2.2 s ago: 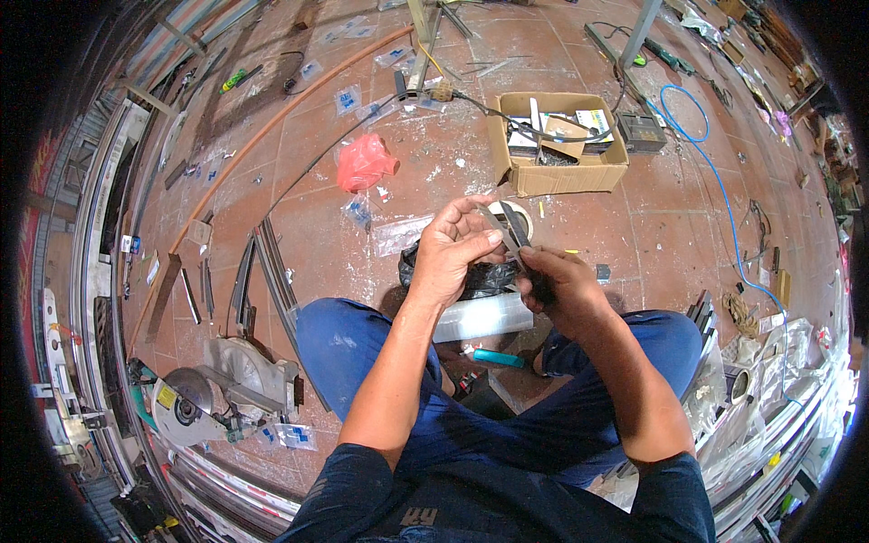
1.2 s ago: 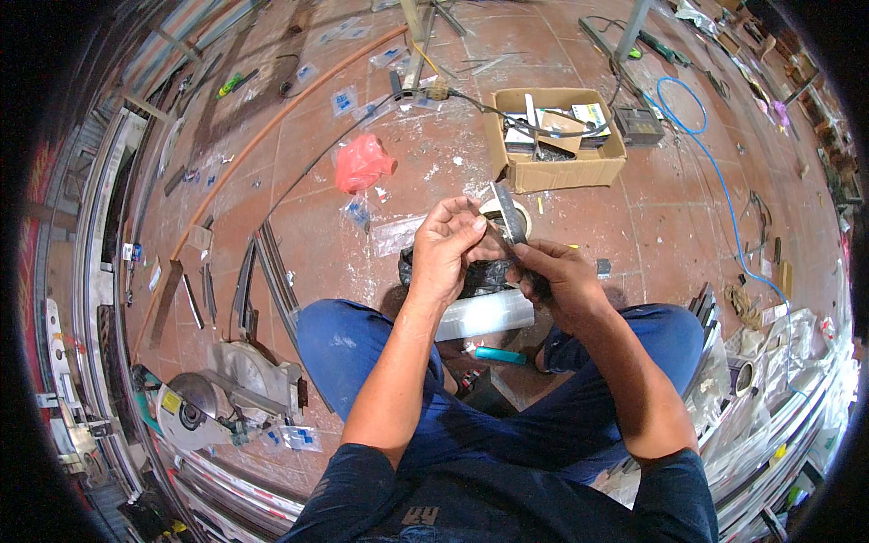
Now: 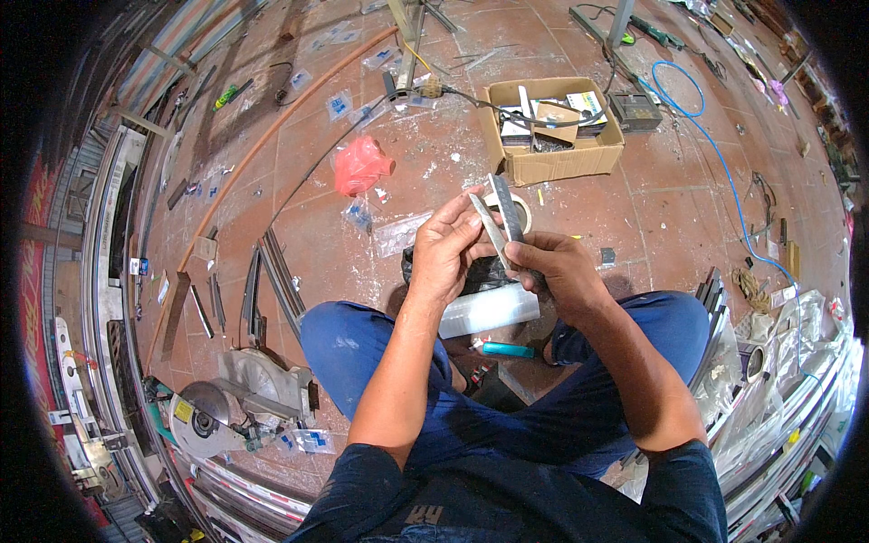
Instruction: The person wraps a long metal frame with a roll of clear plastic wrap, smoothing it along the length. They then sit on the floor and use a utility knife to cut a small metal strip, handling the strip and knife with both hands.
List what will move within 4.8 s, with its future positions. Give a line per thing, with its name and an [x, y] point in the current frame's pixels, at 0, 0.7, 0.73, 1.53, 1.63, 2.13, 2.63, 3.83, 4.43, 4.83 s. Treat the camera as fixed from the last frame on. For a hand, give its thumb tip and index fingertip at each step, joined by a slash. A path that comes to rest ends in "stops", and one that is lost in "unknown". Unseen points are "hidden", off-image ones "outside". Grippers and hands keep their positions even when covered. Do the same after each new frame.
dark knife blade with black slider: [509, 213] [510, 220] [510, 220] [592, 169] [603, 166] [563, 182] [499, 222] [492, 232] [496, 244] [492, 238]
thin silver metal blade strip: [489, 227] [489, 233] [490, 234] [573, 164] [586, 162] [539, 177] [488, 230] hidden [477, 250] [472, 243]
left hand: [478, 215]/[482, 190] [476, 221]/[483, 195] [476, 221]/[483, 196] [520, 299]/[517, 313] [525, 331]/[517, 345] [523, 279]/[532, 291] [461, 211]/[484, 208] [463, 211]/[482, 210] [453, 212]/[469, 207] [454, 210]/[474, 208]
right hand: [509, 247]/[506, 257] [510, 251]/[510, 266] [511, 251]/[510, 266] [587, 187]/[580, 208] [600, 181]/[588, 200] [556, 207]/[541, 224] [510, 245]/[510, 257] [506, 248]/[493, 263] [513, 237]/[494, 262] [511, 247]/[498, 261]

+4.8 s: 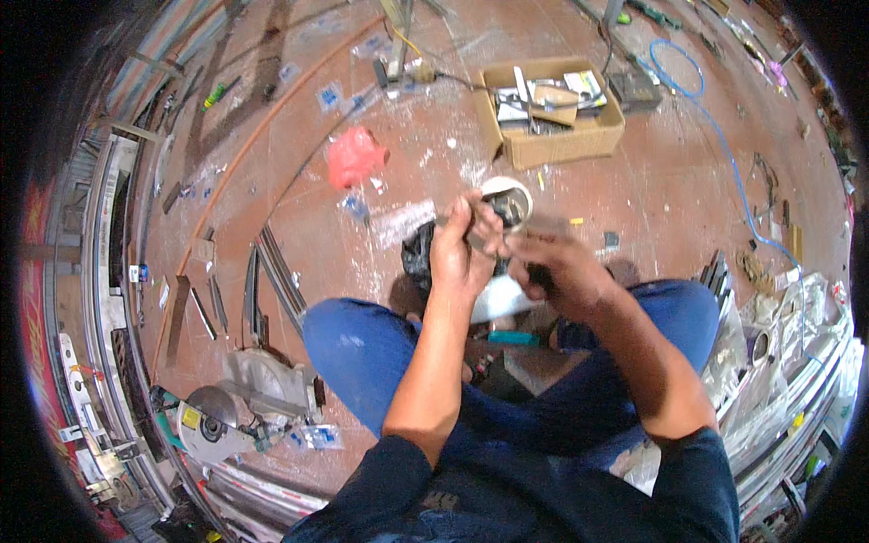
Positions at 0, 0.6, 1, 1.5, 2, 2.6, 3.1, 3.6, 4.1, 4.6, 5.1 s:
dark knife blade with black slider: [492, 231] [500, 230] [482, 226] [492, 228] [579, 153] [688, 128] [720, 131] [723, 140] [712, 138] [699, 141] [688, 155]
thin silver metal blade strip: [470, 237] [461, 226] [433, 223] [440, 225] [475, 270] [498, 252] [507, 267] [519, 274] [535, 277] stops
left hand: [450, 203]/[472, 200] [486, 207]/[500, 205] [460, 195]/[470, 199] [472, 199]/[480, 206] [459, 247]/[465, 242] [478, 233]/[482, 236] [490, 253]/[491, 257] [504, 269]/[505, 267] [530, 267]/[529, 282] [500, 296]/[504, 313] [514, 337]/[517, 344]
right hand: [512, 239]/[500, 254] [504, 241]/[503, 255] [513, 262]/[500, 225] [512, 257]/[497, 232] [591, 186]/[575, 172] [692, 158]/[666, 138] [711, 163]/[695, 146] [724, 165]/[708, 146] [717, 163]/[698, 144] [709, 160]/[688, 144] [696, 160]/[675, 144]

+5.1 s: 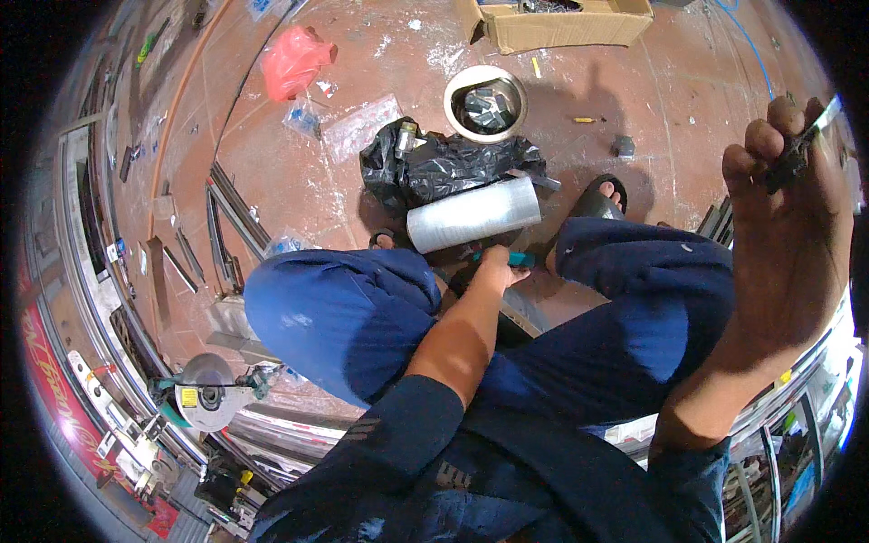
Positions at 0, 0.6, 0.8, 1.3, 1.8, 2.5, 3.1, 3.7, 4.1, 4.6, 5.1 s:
dark knife blade with black slider: [811, 133] [670, 54] [508, 134] [522, 116] [516, 125] [468, 209] [407, 199] [398, 197] [407, 195] hidden hidden
teal utility knife: [511, 259] [509, 247] [349, 202] [341, 266] [286, 256] [282, 244] [296, 280] [311, 283] [345, 276] [382, 305] outside
left hand: [507, 246]/[510, 252] [507, 210]/[521, 205] [372, 141]/[400, 114] [386, 177]/[417, 126] [318, 156]/[361, 112] [259, 160]/[307, 139] [281, 149]/[333, 135] [288, 150]/[341, 140] [320, 146]/[372, 142] [379, 158]/[440, 159] [482, 189]/[462, 176]
right hand: [825, 154]/[790, 100] [686, 125]/[662, 91] [560, 185]/[548, 160] [567, 159]/[556, 141] [563, 172]/[545, 157] [515, 228]/[500, 208] [491, 260]/[472, 192] [483, 261]/[470, 206] [466, 244]/[470, 213] [457, 246]/[455, 241] [622, 218]/[519, 172]

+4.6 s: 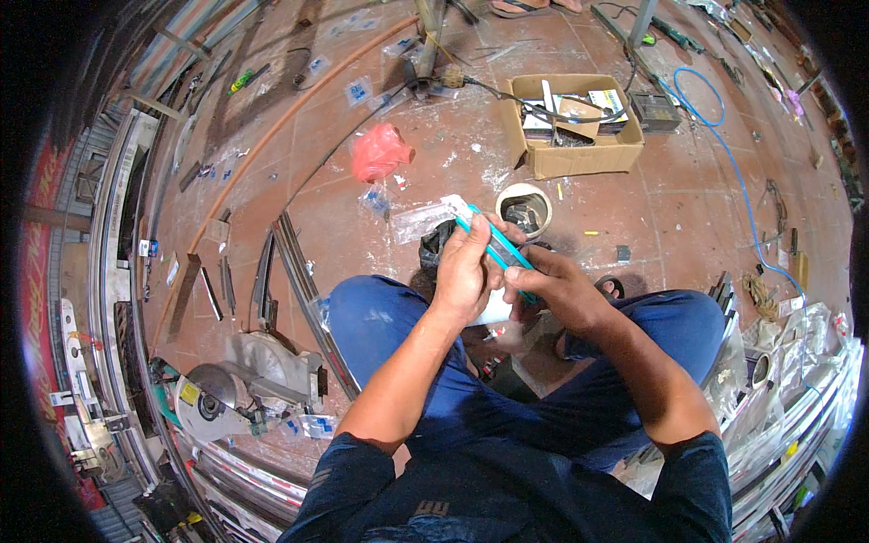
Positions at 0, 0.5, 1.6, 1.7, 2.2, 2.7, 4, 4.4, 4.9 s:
dark knife blade with black slider: hidden hidden hidden hidden hidden hidden [762, 169] [748, 210] [781, 222]
teal utility knife: [497, 244] [559, 172] [636, 131] [636, 125] [669, 108] [673, 354] [726, 222] [711, 263] [763, 281]
roll of clear plastic wrap: [494, 308] [494, 308] [541, 312] [548, 311] [519, 245] [669, 173] [660, 186] [650, 221] [687, 262]
wooden block: hidden hidden [664, 367] [664, 367] [664, 367] [663, 331] [640, 261] stops
left hand: [474, 214]/[503, 224] [515, 269]/[500, 263] [533, 299]/[528, 260] [539, 295]/[529, 249] [470, 225]/[444, 166] [597, 255]/[566, 140] [554, 108]/[605, 127] [580, 117]/[620, 138] [650, 271]/[655, 190]
right hand: [512, 268]/[505, 279] [590, 212]/[551, 210] [627, 153]/[596, 162] [634, 151]/[605, 162] [659, 117]/[640, 121] [659, 354]/[667, 359] [696, 222]/[683, 180] [681, 268]/[670, 232] [762, 283]/[754, 273]

